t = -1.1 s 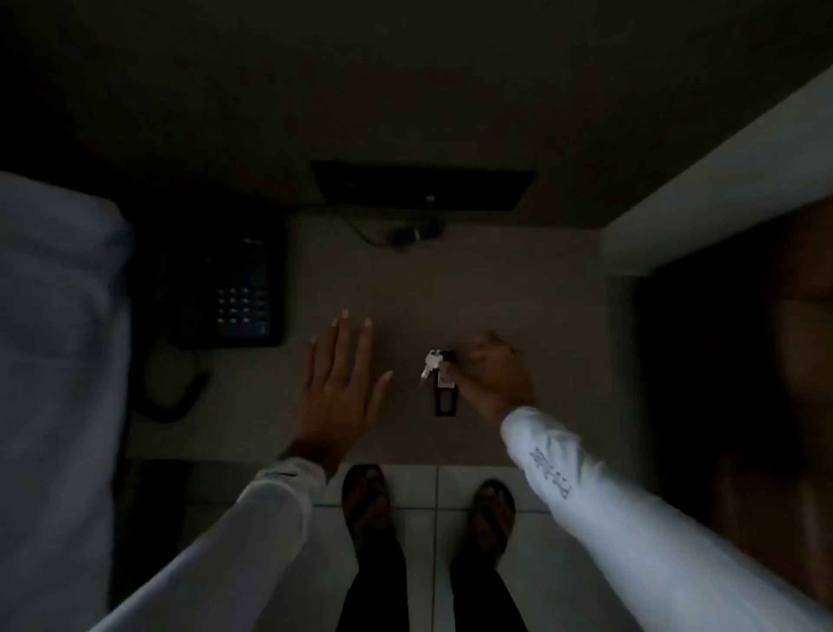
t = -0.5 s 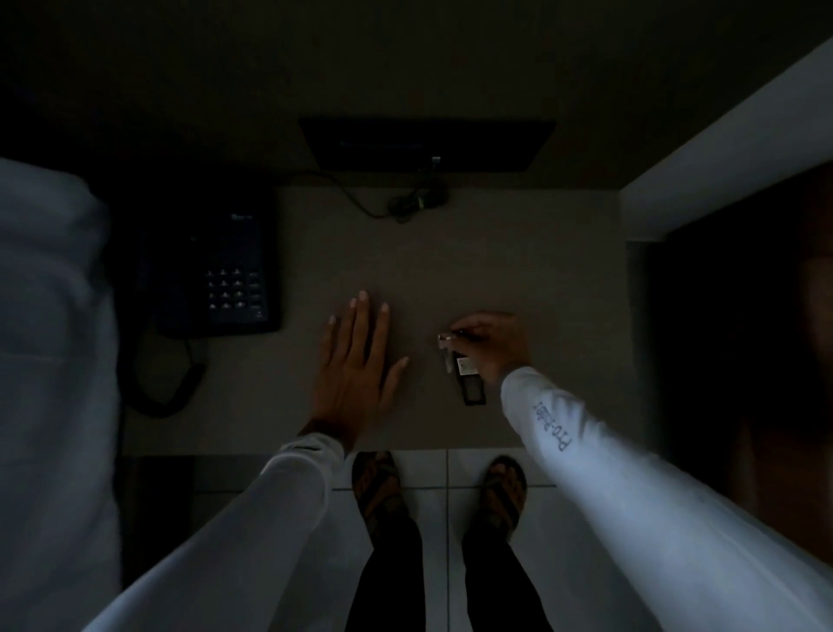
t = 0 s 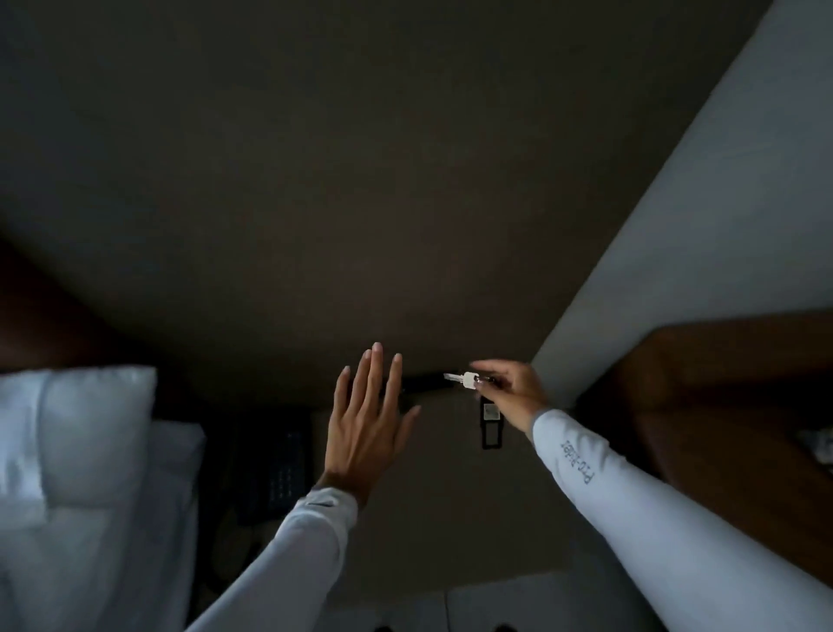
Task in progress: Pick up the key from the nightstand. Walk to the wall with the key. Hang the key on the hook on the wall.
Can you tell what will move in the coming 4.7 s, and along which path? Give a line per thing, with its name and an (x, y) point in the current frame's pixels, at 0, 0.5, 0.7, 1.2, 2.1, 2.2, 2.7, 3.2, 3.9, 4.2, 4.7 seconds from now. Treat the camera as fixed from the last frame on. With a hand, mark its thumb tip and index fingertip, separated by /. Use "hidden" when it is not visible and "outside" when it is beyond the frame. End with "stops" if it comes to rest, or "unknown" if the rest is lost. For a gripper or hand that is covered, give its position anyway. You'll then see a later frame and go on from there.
silver keys with black key tag: (485, 407) outside hidden hidden hidden hidden hidden hidden hidden hidden hidden
left hand: (414, 402)/(390, 359) outside unknown
right hand: (475, 387)/(470, 370) outside unknown

